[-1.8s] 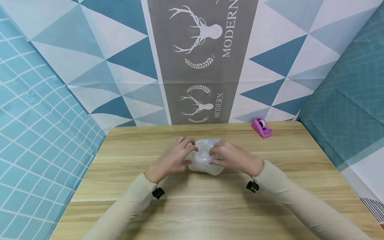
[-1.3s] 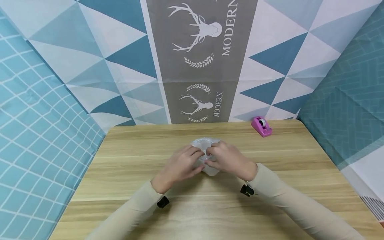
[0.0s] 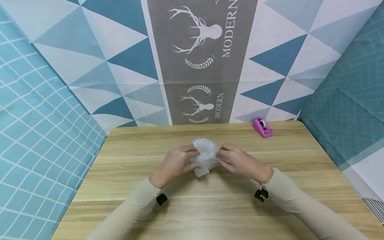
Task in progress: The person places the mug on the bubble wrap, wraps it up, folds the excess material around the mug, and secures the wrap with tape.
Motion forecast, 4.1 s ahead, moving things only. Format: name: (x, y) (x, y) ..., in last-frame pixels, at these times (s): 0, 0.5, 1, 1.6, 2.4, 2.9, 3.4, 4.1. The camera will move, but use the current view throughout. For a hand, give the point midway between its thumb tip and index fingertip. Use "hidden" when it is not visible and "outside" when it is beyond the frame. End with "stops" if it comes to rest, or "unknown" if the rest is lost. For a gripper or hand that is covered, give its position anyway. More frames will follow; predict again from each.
right hand: (214, 161) (213, 161) (212, 161) (211, 162) (227, 149) (241, 138) (255, 130) (262, 123)

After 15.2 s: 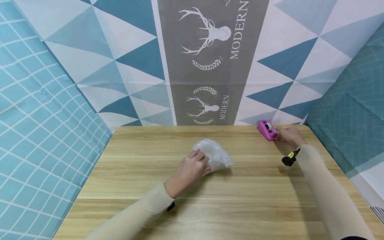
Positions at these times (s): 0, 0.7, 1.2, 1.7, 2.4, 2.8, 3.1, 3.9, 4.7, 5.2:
right hand: (275, 132) (277, 133) (278, 135) (276, 139) stops

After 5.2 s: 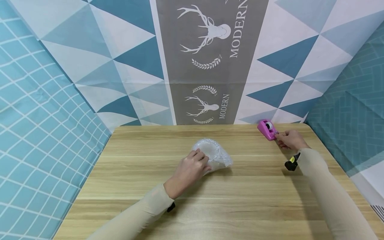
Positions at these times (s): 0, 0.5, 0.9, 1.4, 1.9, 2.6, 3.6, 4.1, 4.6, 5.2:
strip of clear tape: hidden hidden hidden hidden (278, 138) (272, 142) (241, 150) (219, 162) (210, 163) (210, 162)
right hand: (277, 139) (276, 139) (276, 139) (276, 139) (279, 143) (273, 144) (240, 153) (222, 167) (214, 171) (214, 168)

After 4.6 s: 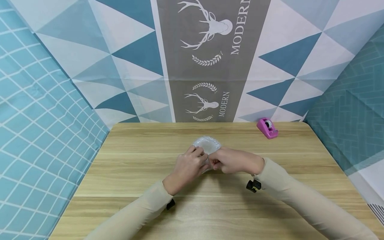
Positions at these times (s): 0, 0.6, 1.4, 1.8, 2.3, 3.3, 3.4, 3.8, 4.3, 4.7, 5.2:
strip of clear tape: (210, 162) (210, 160) (209, 159) (209, 158) (209, 158) (213, 158) (214, 158) stops
right hand: (214, 169) (214, 167) (208, 167) (207, 166) (208, 166) (216, 160) (217, 159) (215, 156) stops

